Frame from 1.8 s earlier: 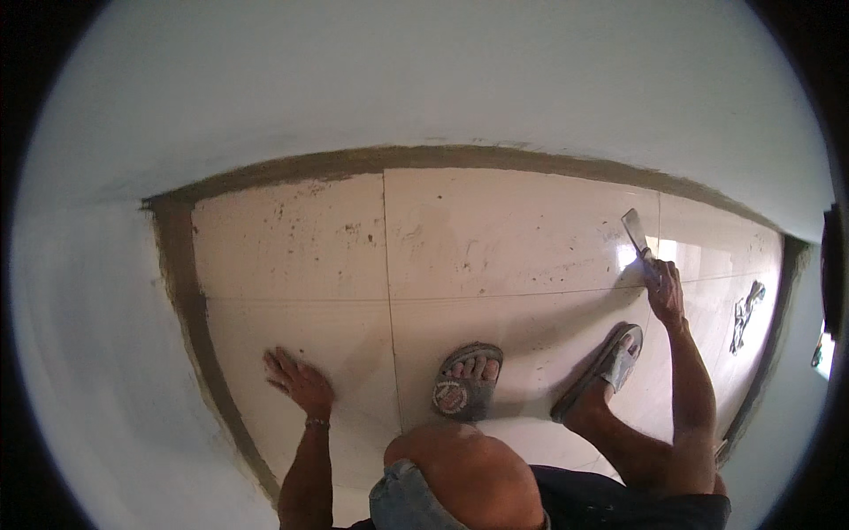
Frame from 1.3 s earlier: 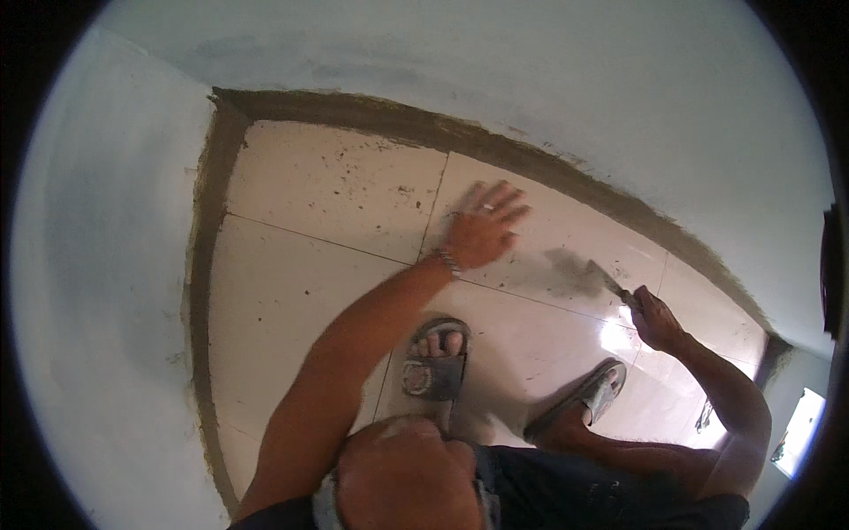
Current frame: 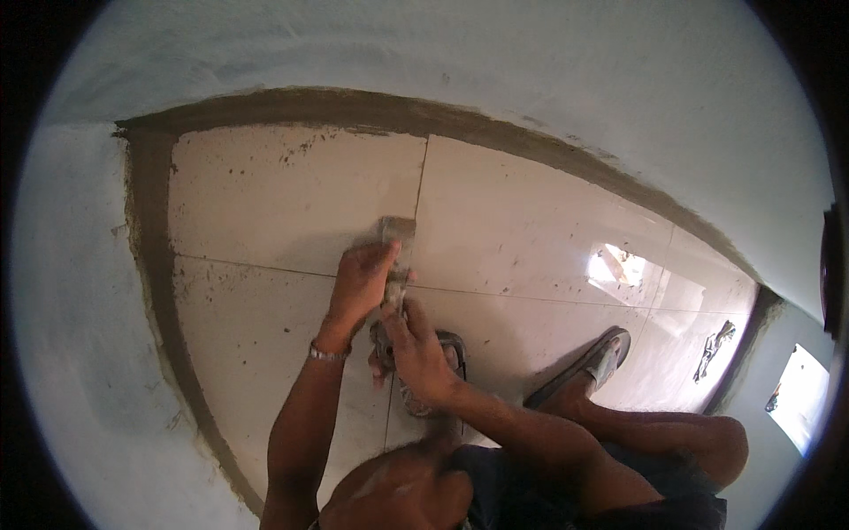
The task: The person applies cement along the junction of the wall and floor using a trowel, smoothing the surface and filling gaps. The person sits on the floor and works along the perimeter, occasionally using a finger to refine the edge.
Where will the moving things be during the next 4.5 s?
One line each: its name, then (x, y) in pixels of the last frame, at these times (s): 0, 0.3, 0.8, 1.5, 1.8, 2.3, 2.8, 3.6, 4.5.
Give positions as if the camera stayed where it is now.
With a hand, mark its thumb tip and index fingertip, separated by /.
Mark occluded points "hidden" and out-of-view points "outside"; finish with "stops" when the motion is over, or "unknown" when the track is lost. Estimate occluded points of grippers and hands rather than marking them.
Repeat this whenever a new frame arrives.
metal putty knife with gray and orange handle: (393, 285) (394, 277) (405, 202) (406, 196) (416, 193) (563, 250) (434, 188) (432, 152) (396, 150)
left hand: (397, 240)/(395, 266) (395, 228)/(388, 255) (409, 160)/(408, 182) (411, 152)/(414, 168) (418, 152)/(422, 169) (482, 214)/(476, 184) (397, 162)/(410, 167) (398, 157)/(409, 158) (369, 151)/(381, 154)
right hand: (387, 308)/(381, 315) (387, 294)/(375, 303) (400, 204)/(379, 213) (405, 191)/(385, 205) (413, 192)/(392, 203) (558, 265)/(549, 253) (455, 214)/(442, 177) (462, 173)/(450, 157) (431, 165)/(418, 148)

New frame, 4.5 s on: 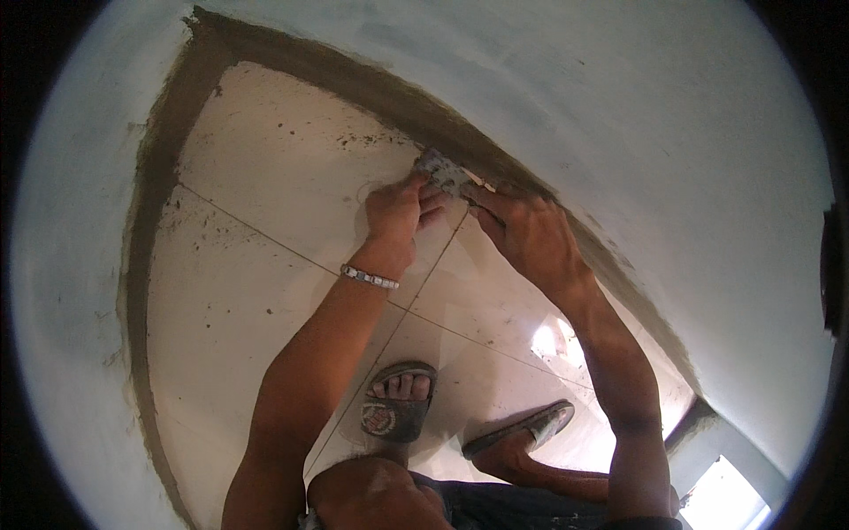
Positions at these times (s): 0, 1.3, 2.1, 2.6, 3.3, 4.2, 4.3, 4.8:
metal putty knife with gray and orange handle: (472, 192) (470, 273) (424, 203) (520, 268) (420, 240) (297, 174) (293, 156) (299, 148)
left hand: (423, 172)/(429, 178) (277, 411)/(252, 388) (195, 380)/(183, 350) (170, 218)/(166, 187) (355, 177)/(347, 125) (316, 126)/(312, 150) (322, 113)/(311, 135) (333, 99)/(323, 121)
right hand: (481, 212)/(474, 192) (474, 296)/(477, 272) (424, 231)/(426, 196) (509, 275)/(517, 267) (414, 238)/(417, 251) (302, 158)/(295, 158) (301, 134)/(300, 135) (306, 123)/(305, 124)

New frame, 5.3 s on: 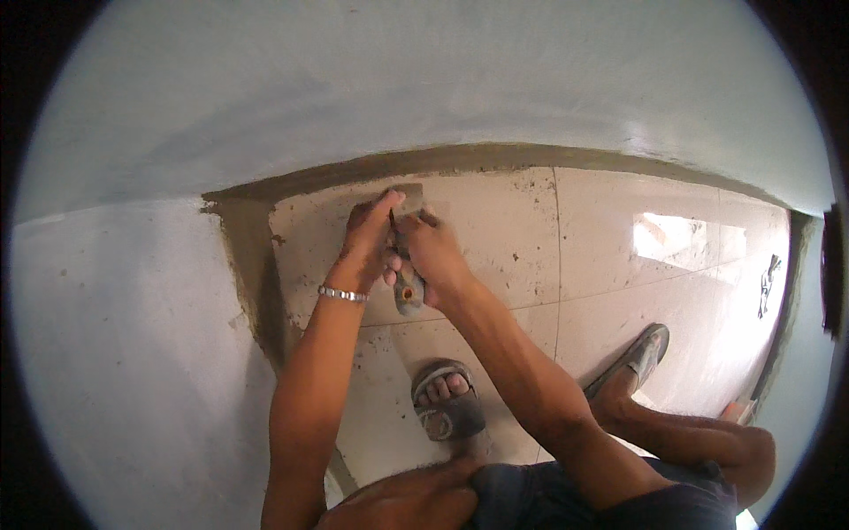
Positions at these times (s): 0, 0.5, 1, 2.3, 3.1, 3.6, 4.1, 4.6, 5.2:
metal putty knife with gray and orange handle: (407, 244) (417, 233) (429, 239) (458, 230) (446, 237) (431, 228) (475, 240) (468, 224) (480, 227)
left hand: (406, 190)/(403, 209) (412, 185)/(410, 207) (422, 185)/(417, 205) (450, 182)/(449, 199) (440, 185)/(439, 201) (426, 182)/(427, 201) (468, 191)/(464, 206) (470, 182)/(465, 194) (478, 181)/(471, 197)
right hand: (402, 218)/(396, 226) (411, 211)/(403, 219) (419, 210)/(411, 217) (448, 206)/(441, 210) (437, 207)/(430, 214) (421, 204)/(414, 213) (464, 209)/(456, 213) (463, 203)/(457, 207) (471, 200)/(467, 207)

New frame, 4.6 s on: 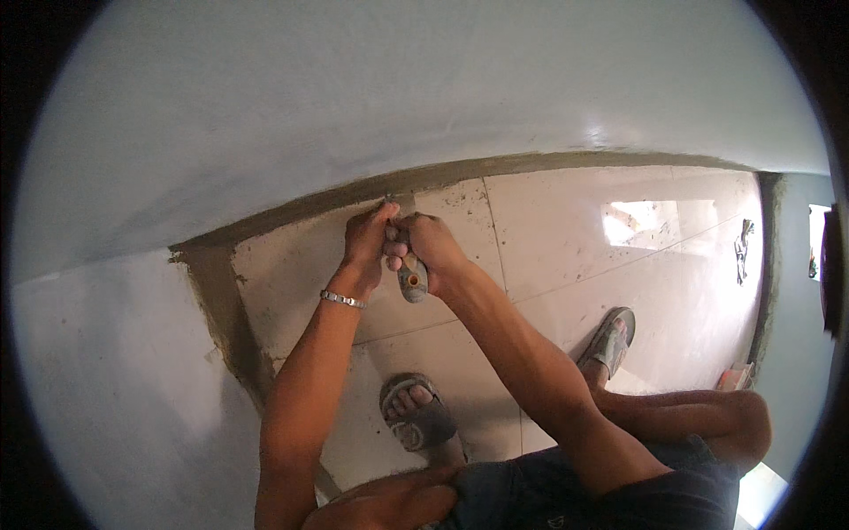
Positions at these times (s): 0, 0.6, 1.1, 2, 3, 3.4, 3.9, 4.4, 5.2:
metal putty knife with gray and orange handle: (405, 244) (415, 245) (423, 263) (426, 252) (459, 244) (473, 236) (464, 241) (482, 231) (599, 222)
left hand: (400, 205)/(400, 217) (407, 203)/(405, 219) (415, 214)/(412, 229) (420, 208)/(419, 226) (445, 200)/(445, 212) (454, 198)/(450, 211) (448, 198)/(448, 212) (457, 203)/(452, 212) (547, 241)/(531, 207)
right hand: (397, 225)/(391, 230) (403, 222)/(399, 229) (412, 234)/(406, 242) (418, 225)/(411, 232) (449, 217)/(440, 222) (459, 216)/(453, 222) (456, 215)/(449, 221) (475, 211)/(464, 217) (594, 202)/(581, 193)

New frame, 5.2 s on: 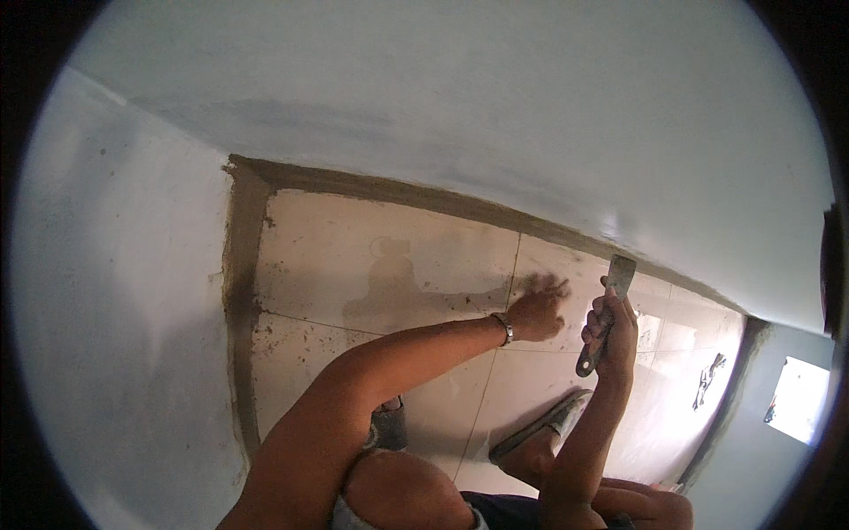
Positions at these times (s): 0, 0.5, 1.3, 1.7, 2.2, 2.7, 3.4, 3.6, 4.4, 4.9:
metal putty knife with gray and orange handle: (608, 310) (345, 321) (336, 289) (390, 321) (500, 319) (503, 299) (501, 290) (504, 285) (575, 334) (465, 285)
left hand: (554, 310)/(552, 277) (349, 299)/(365, 302) (324, 259)/(337, 259) (397, 292)/(416, 296) (504, 296)/(503, 313) (507, 275)/(500, 286) (514, 265)/(499, 280) (513, 259)/(499, 276) (517, 303)/(535, 271) (337, 253)/(293, 229)
right hand: (611, 292)/(602, 281) (380, 302)/(380, 268) (359, 339)/(354, 299) (602, 314)/(606, 312) (492, 336)/(514, 310) (503, 316)/(514, 295) (503, 306)/(515, 288) (505, 296)/(514, 279) (575, 334)/(571, 328) (463, 305)/(467, 276)

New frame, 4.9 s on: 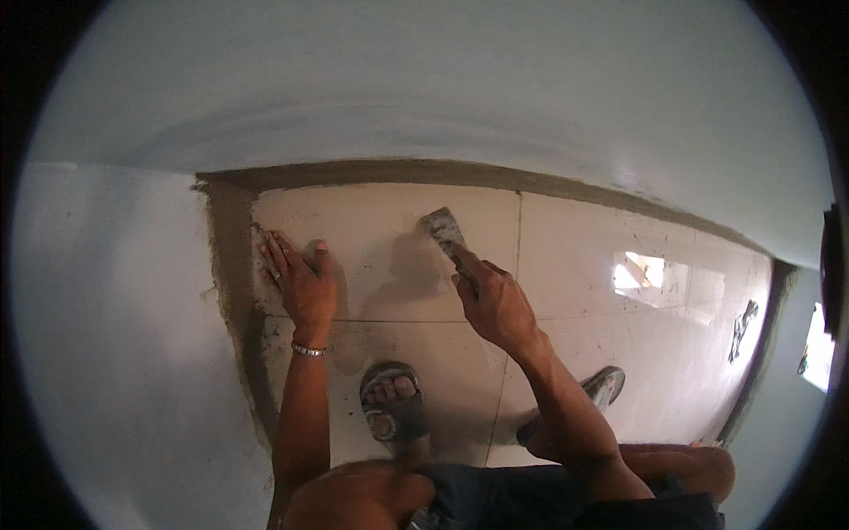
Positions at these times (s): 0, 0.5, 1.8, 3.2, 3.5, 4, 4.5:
metal putty knife with gray and orange handle: (460, 258) (360, 257) (338, 235) (383, 241) (409, 237) (413, 237) (408, 244)
left hand: (327, 247)/(278, 232) (355, 224)/(358, 239) (329, 198)/(337, 203) (379, 194)/(384, 202) (403, 200)/(409, 208) stops
right hand: (460, 281)/(461, 248) (360, 245)/(353, 263) (342, 218)/(324, 227) (392, 212)/(373, 218) (413, 218)/(399, 220) (420, 212)/(405, 217) (415, 215)/(397, 225)

